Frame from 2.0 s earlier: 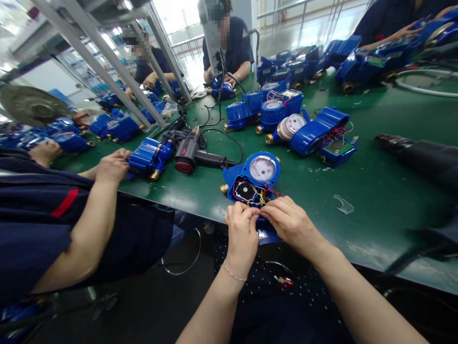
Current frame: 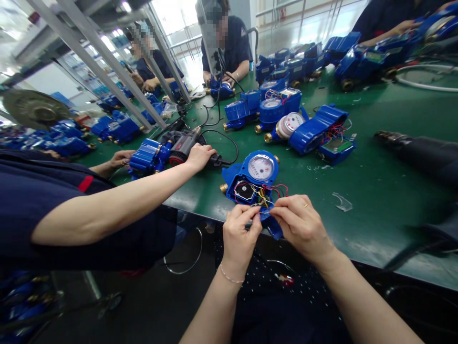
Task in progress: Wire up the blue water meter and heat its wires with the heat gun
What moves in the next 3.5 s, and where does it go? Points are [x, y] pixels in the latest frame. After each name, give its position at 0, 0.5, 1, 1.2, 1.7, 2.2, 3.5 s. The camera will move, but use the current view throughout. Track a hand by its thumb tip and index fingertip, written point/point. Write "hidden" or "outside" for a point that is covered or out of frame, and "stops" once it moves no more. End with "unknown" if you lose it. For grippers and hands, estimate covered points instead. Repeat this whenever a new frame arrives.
left hand: [257, 215]/[262, 210] [259, 216]/[265, 222] [250, 215]/[255, 218] [241, 212]/[244, 216] [262, 214]/[261, 210] [265, 215]/[271, 213] [252, 215]/[253, 217]
right hand: [275, 213]/[271, 215] [272, 216]/[267, 217] [273, 216]/[266, 220] [282, 210]/[277, 214] [276, 205]/[275, 208] [275, 201]/[275, 206] [275, 196]/[273, 196]

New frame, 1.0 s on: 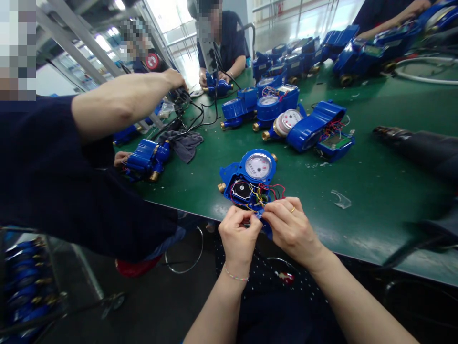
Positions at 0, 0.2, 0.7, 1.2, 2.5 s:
left hand: [249, 215]/[253, 217] [239, 212]/[243, 216] [260, 214]/[259, 209] [264, 214]/[269, 212] [250, 215]/[251, 216]
right hand: [271, 215]/[264, 219] [280, 209]/[275, 213] [274, 205]/[273, 207] [273, 200]/[273, 205] [273, 196]/[270, 196]

